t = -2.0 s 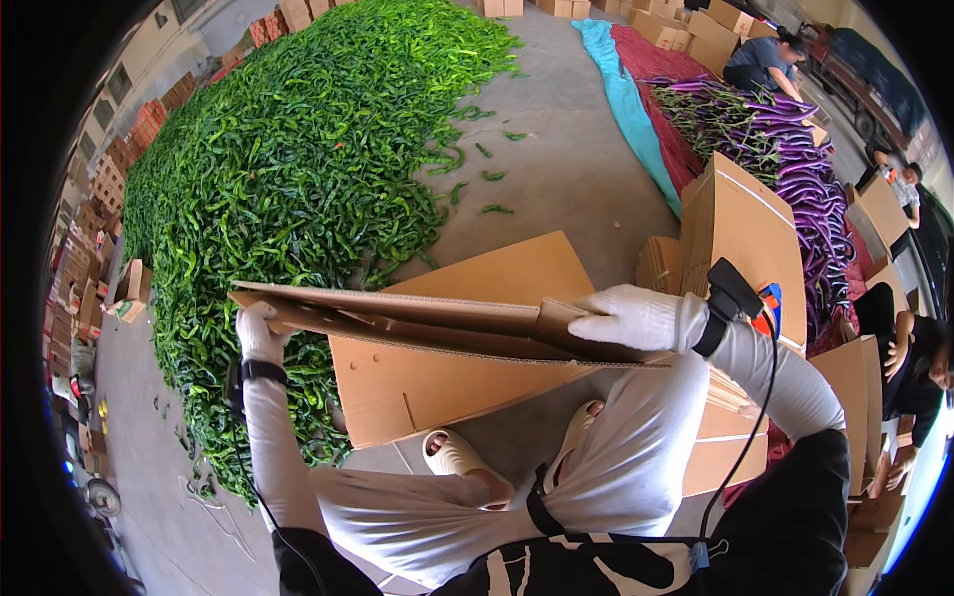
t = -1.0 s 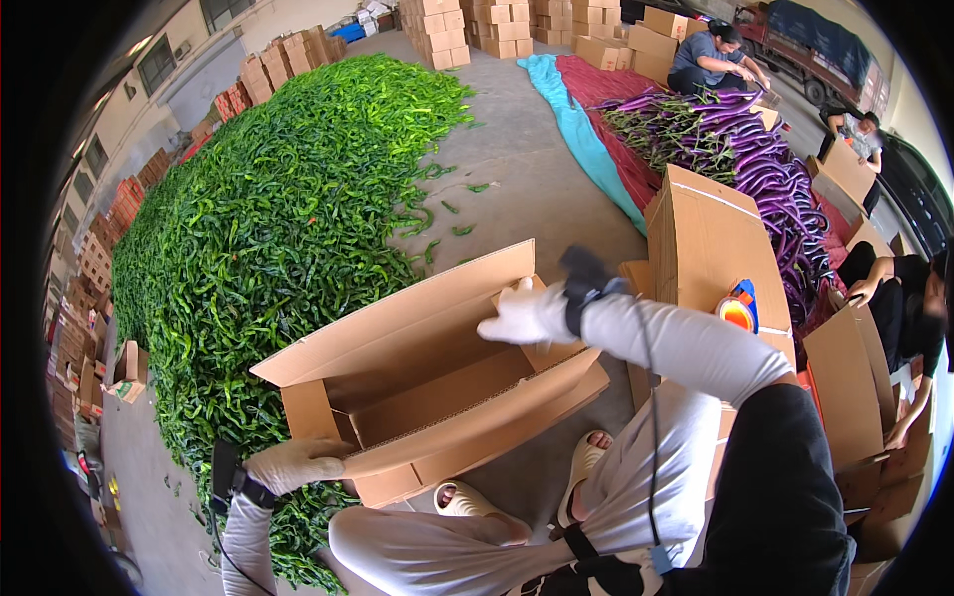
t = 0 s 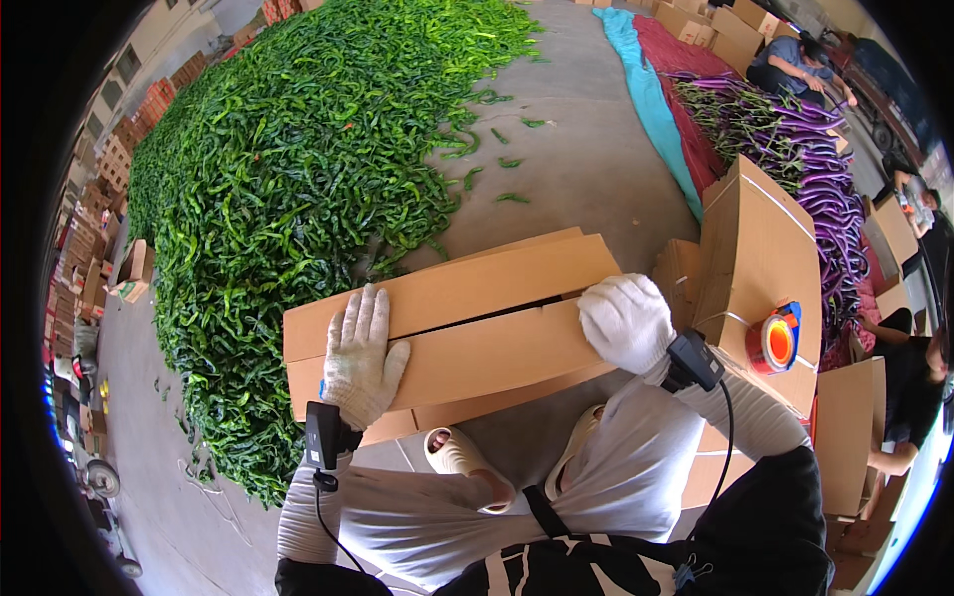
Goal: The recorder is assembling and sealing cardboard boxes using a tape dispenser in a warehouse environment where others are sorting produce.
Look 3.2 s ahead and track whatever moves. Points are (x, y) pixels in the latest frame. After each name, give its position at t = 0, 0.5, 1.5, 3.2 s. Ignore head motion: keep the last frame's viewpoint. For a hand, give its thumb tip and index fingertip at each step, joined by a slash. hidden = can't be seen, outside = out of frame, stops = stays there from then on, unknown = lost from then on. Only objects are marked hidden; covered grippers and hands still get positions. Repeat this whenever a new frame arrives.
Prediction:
cardboard box: (455, 328) (476, 325) (418, 363) (443, 344)
blue and orange tape dispenser: (775, 340) (761, 331) (418, 303) (341, 339)
left hand: (396, 346)/(377, 295) (372, 338)/(363, 296) (358, 338)/(383, 309) (313, 330)/(312, 319)
right hand: (593, 312)/(587, 302) (767, 338)/(780, 344) (469, 325)/(465, 251) (404, 332)/(384, 281)

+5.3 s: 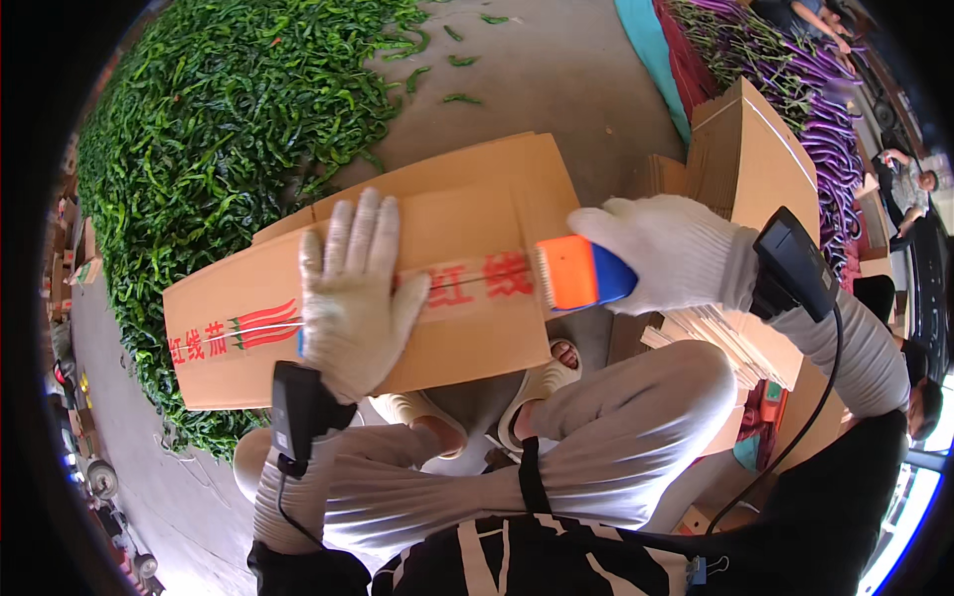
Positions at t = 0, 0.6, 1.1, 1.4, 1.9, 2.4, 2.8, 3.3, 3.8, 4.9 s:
cardboard box: (373, 298) (392, 281) (354, 283) (377, 267) (647, 82) (867, 228) stops
cardboard box: (462, 164) (462, 164) (462, 164) (462, 164) (462, 164) (414, 239) (444, 245) (440, 236) (447, 203) (399, 275)
blue and orange tape dispenser: (584, 274) (566, 263) (593, 219) (535, 246) (929, 276) (783, 380) (777, 264) (787, 285) stops
left hand: (416, 279)/(386, 206) (324, 262)/(309, 197) (175, 273)/(179, 270) (172, 319)/(184, 314) (244, 219)/(242, 68) (297, 284)/(278, 268) (324, 306)/(306, 301) (328, 294)/(322, 299) (301, 250)/(308, 233) (163, 243)/(180, 231)
right hand: (618, 295)/(596, 233) (583, 272)/(574, 247) (514, 274)/(518, 264) (530, 263)/(540, 247) (915, 253)/(931, 278) (758, 386)/(812, 361) (768, 280)/(805, 263) (568, 262)/(586, 229) (522, 276)/(535, 233) (629, 320)/(606, 309)

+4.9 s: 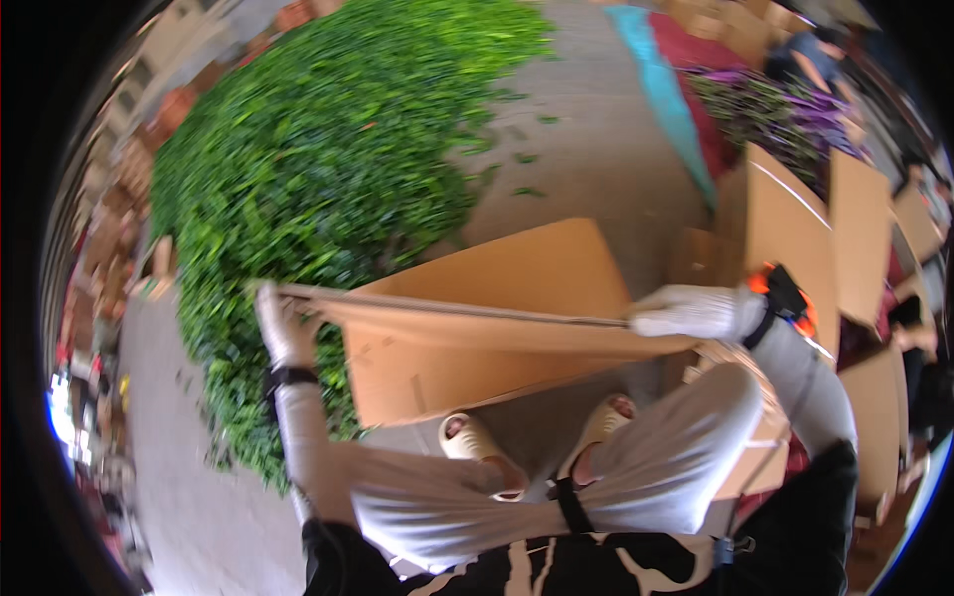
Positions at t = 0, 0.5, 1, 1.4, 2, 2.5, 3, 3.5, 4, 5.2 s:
cardboard box: (470, 328) (455, 314) (468, 281) (496, 289) (513, 328) (506, 346) (503, 347) (466, 359) (426, 371) (517, 374)
blue and orange tape dispenser: (786, 298) (786, 298) (786, 298) (786, 298) (786, 298) (786, 298) (724, 257) (505, 344) (503, 347) (466, 356)
left hand: (264, 287)/(274, 285) (253, 287)/(253, 282) (343, 326)/(329, 295) (340, 344)/(320, 348) (392, 289)/(370, 236) (398, 389)/(378, 331) (452, 376)/(442, 326) (440, 370)/(433, 332) (440, 338)/(467, 311) (350, 341)/(339, 311)
right hand: (633, 330)/(624, 338) (570, 288)/(581, 279) (545, 272)/(571, 239) (573, 342)/(605, 324) (611, 344)/(599, 329) (684, 291)/(692, 260) (725, 274)/(741, 267) (551, 334)/(553, 331) (546, 339)/(554, 329) (441, 366)/(483, 340)

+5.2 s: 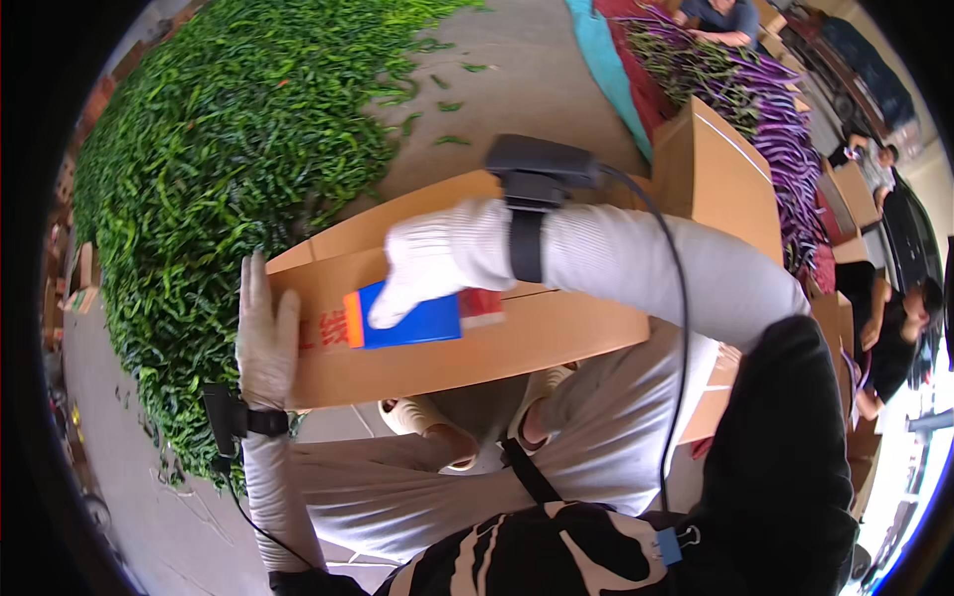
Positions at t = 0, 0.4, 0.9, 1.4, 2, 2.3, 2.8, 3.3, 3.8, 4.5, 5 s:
cardboard box: (455, 328) (459, 312) (409, 323) (418, 315) (411, 314) (421, 305) (409, 302) (389, 310) (671, 84) (753, 136) (753, 136)
cardboard box: (410, 212) (410, 212) (410, 212) (410, 212) (410, 212) (410, 212) (410, 212) (410, 212) (410, 212) (389, 279) (363, 283)
blue and orange tape dispenser: (410, 314) (659, 274) (605, 312) (612, 296) (570, 299) (557, 311) (568, 287) (547, 253) (893, 268) (734, 266) (736, 255)
left hand: (270, 309)/(255, 275) (280, 302)/(257, 259) (234, 301)/(217, 266) (237, 297)/(222, 261) (235, 297)/(213, 265) (226, 291)/(211, 257) (232, 293)/(215, 259) (199, 341)/(201, 327) (589, 102)/outside (284, 358)/(250, 362) (256, 357)/(256, 356)
right hand: (376, 328)/(421, 293) (656, 269)/(680, 272) (605, 310)/(611, 311) (627, 302)/(635, 294) (553, 325)/(551, 278) (568, 320)/(564, 295) (513, 301)/(517, 301) (541, 275)/(556, 251) (864, 247)/(892, 264) (743, 255)/(749, 258) (672, 216)/(672, 193)

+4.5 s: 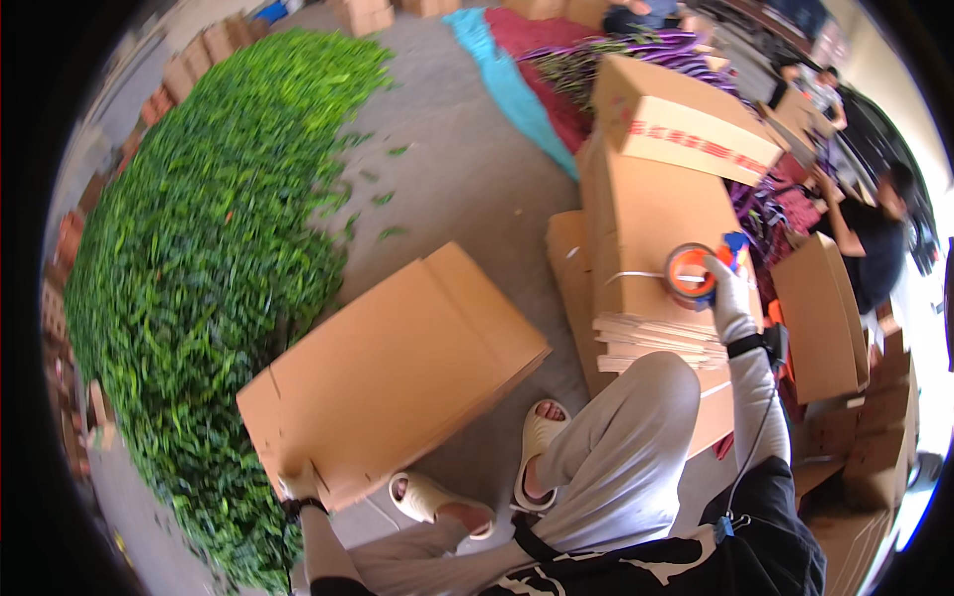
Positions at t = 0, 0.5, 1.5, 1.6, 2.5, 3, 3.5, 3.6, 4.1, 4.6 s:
cardboard box: (388, 372) (360, 385) (320, 435) (323, 413) (357, 375) (361, 372) (376, 388) (385, 386) (380, 384) (357, 412)
blue and orange tape dispenser: (701, 273) (682, 275) (682, 275) (682, 275) (682, 275) (682, 275) (682, 275) (682, 275) (683, 251) (313, 379)
left hand: (309, 462)/(279, 470) (280, 468)/(281, 465) (184, 420)/(189, 417) (189, 402)/(195, 396) (284, 444)/(280, 421) (276, 400)/(262, 394) (341, 398)/(320, 355) (350, 397)/(329, 354) (346, 379)/(313, 340) (335, 381)/(304, 350)
right hand: (710, 255)/(719, 254) (610, 253)/(605, 229) (478, 442)/(448, 408) (473, 392)/(462, 380) (445, 305)/(477, 265) (441, 303)/(456, 291) (468, 348)/(480, 345) (478, 364)/(495, 362) (691, 251)/(696, 251) (370, 381)/(339, 314)

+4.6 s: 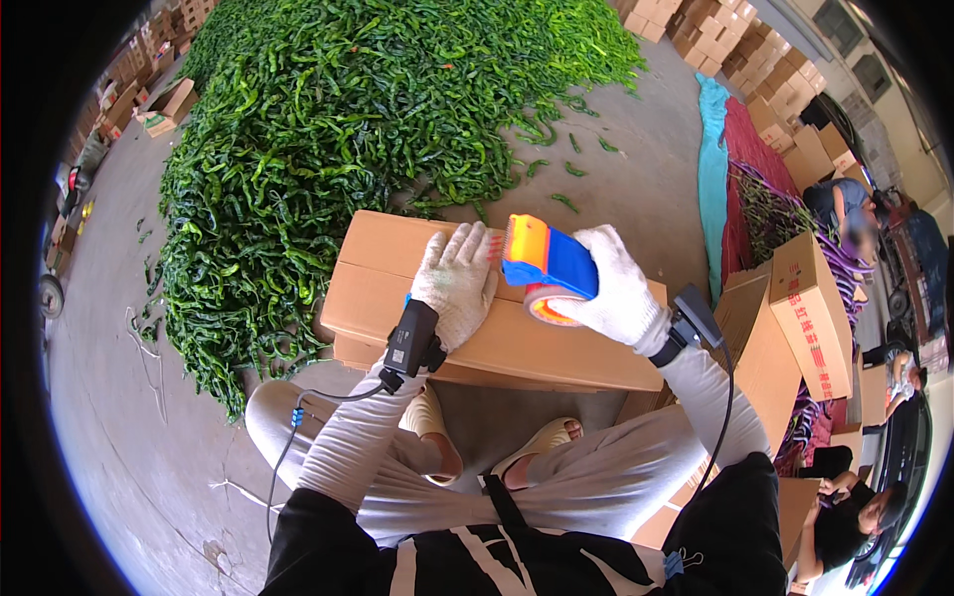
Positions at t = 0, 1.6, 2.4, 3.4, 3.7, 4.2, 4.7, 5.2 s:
cardboard box: (484, 313) (458, 310) (527, 329) (418, 319) (458, 304) (460, 308) (449, 293) (500, 319)
blue and orange tape dispenser: (549, 268) (463, 258) (458, 266) (311, 228) (656, 343) (630, 394) (600, 376) (617, 357)
left hand: (492, 274)/(489, 229) (271, 234)/(286, 228) (401, 247)/(392, 205) (350, 233)/(355, 188) (323, 205)/(331, 167) (327, 206)/(333, 171) (319, 197)/(323, 159) (296, 215)/(292, 203)
right hand: (551, 304)/(577, 239) (506, 289)/(516, 246) (462, 299)/(480, 242) (398, 230)/(409, 200) (663, 392)/(643, 336) (627, 421)/(621, 390) (576, 362)/(573, 353) (578, 361)/(594, 337)

